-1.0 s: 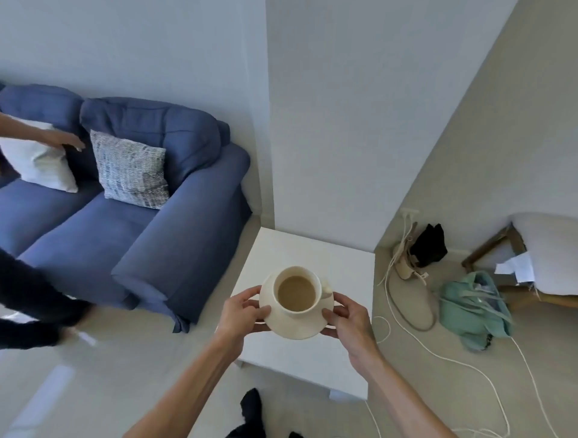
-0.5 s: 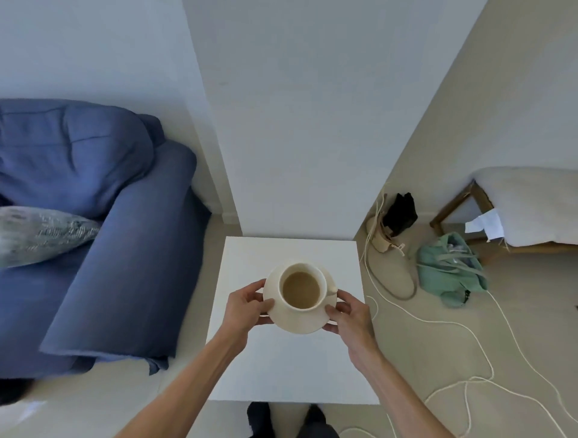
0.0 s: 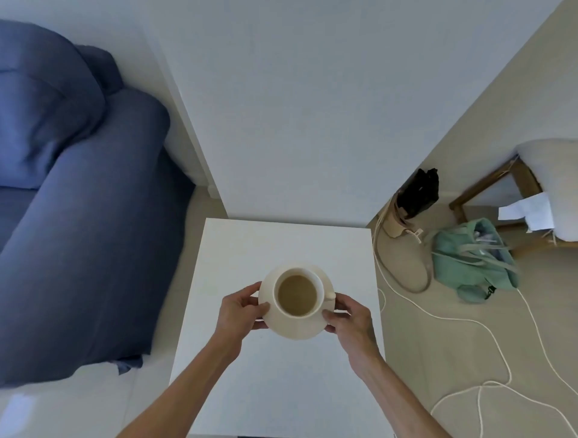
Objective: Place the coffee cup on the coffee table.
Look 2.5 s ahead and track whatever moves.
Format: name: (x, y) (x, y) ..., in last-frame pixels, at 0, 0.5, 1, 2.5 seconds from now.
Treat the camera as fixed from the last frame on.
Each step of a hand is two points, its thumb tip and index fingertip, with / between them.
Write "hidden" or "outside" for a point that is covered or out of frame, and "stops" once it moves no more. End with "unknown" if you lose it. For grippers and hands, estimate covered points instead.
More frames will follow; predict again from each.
white coffee cup with saucer: (297, 300) (293, 279) (291, 267) (291, 264)
left hand: (266, 311)/(267, 286) (269, 289)/(269, 270) (269, 274)/(268, 259) (268, 269)/(267, 260)
right hand: (326, 315)/(323, 298) (315, 290)/(313, 278) (311, 276)/(311, 267) (306, 274)/(313, 268)

